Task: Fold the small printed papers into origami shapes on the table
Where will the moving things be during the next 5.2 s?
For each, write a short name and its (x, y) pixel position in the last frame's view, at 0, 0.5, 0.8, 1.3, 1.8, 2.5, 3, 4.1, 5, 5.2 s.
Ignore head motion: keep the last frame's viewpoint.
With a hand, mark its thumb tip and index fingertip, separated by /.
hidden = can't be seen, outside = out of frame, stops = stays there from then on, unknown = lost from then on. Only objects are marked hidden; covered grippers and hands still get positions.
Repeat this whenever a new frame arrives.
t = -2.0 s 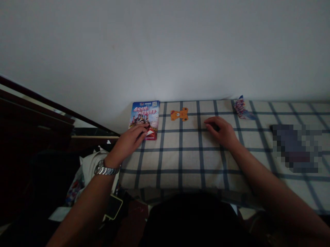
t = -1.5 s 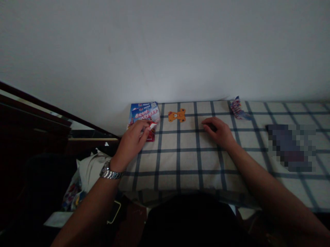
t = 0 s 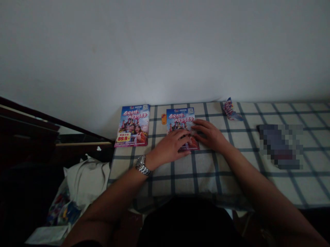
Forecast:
colorful printed paper flyer: (182, 128) (182, 128) (182, 128) (182, 127) (183, 134) (187, 138) stops
left hand: (190, 153)/(193, 143) (182, 155)/(183, 141) (180, 150)/(182, 143) (180, 138)/(180, 138) (181, 139)/(180, 137) (181, 137)/(183, 128) (182, 138)/(183, 129) (179, 136)/(179, 127) (178, 134)/(176, 128) (178, 133)/(176, 129)
right hand: (194, 136)/(190, 129) (195, 137)/(191, 129) (195, 137)/(191, 129) (197, 142)/(192, 135) (196, 140)/(196, 137) (197, 137)/(198, 134) (196, 135)/(194, 128) (197, 134)/(196, 127) stops

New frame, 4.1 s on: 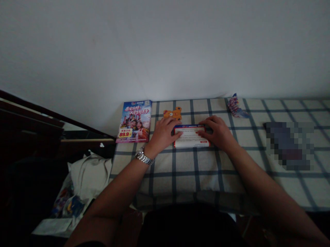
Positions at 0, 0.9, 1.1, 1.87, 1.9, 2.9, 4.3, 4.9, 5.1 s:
left hand: (181, 133)/(181, 124) (180, 131)/(179, 125) (180, 131)/(179, 126) (180, 131)/(178, 125) (180, 131)/(178, 126) (180, 130)/(178, 126) (185, 133)/(184, 133) (188, 138)/(192, 132) (188, 138)/(191, 132)

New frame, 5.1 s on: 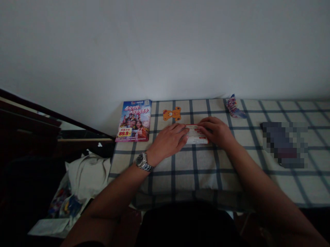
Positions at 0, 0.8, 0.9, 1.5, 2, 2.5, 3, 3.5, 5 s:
right hand: (199, 128)/(196, 128) (195, 139)/(194, 132) (195, 140)/(194, 132) (193, 141)/(193, 130) (191, 143)/(192, 130) (191, 144)/(192, 130) (189, 144)/(192, 130) (191, 144)/(192, 131) (204, 145)/(199, 132)

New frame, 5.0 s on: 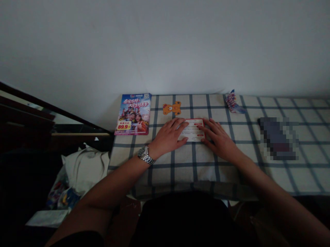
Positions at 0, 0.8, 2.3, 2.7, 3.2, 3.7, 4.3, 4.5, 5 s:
colorful printed paper flyer: (189, 130) (189, 130) (188, 129) (186, 128) (186, 126) (184, 129) stops
left hand: (187, 138)/(189, 124) (187, 138)/(189, 124) (187, 133)/(186, 123) (184, 130)/(188, 125) (186, 134)/(188, 126) stops
right hand: (203, 139)/(198, 126) (206, 140)/(198, 128) (200, 141)/(195, 134) (198, 137)/(192, 130) (200, 130)/(194, 125) (197, 133)/(190, 127) (197, 126)/(192, 124) (194, 123)/(193, 122) (194, 122)/(192, 122)

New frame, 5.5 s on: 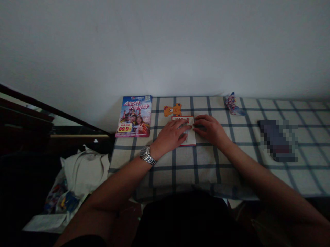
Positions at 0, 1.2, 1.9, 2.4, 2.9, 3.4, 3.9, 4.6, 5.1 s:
left hand: (187, 135)/(192, 128) (179, 130)/(189, 127) (189, 141)/(191, 128) stops
right hand: (195, 128)/(193, 125) (197, 142)/(193, 135) (197, 132)/(196, 132) (197, 137)/(196, 133) (197, 145)/(195, 134) (196, 129)/(195, 130) (194, 116)/(194, 118) (194, 123)/(192, 122) (194, 128)/(191, 126)

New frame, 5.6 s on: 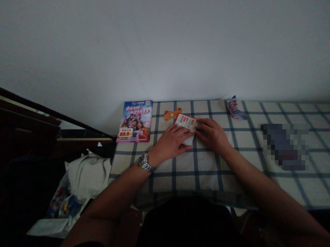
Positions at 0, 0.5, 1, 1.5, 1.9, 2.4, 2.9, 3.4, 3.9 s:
colorful printed paper flyer: (184, 129) (183, 124) (184, 124) (184, 124) (185, 123) (187, 124) (188, 123) (189, 124) (189, 129)
left hand: (191, 148)/(195, 135) (188, 141)/(190, 130) (188, 142)/(189, 132) (187, 141)/(186, 131) (184, 136)/(185, 134) (186, 140)/(186, 135) (183, 133)/(181, 133) (181, 130)/(179, 131) (180, 130)/(181, 127)

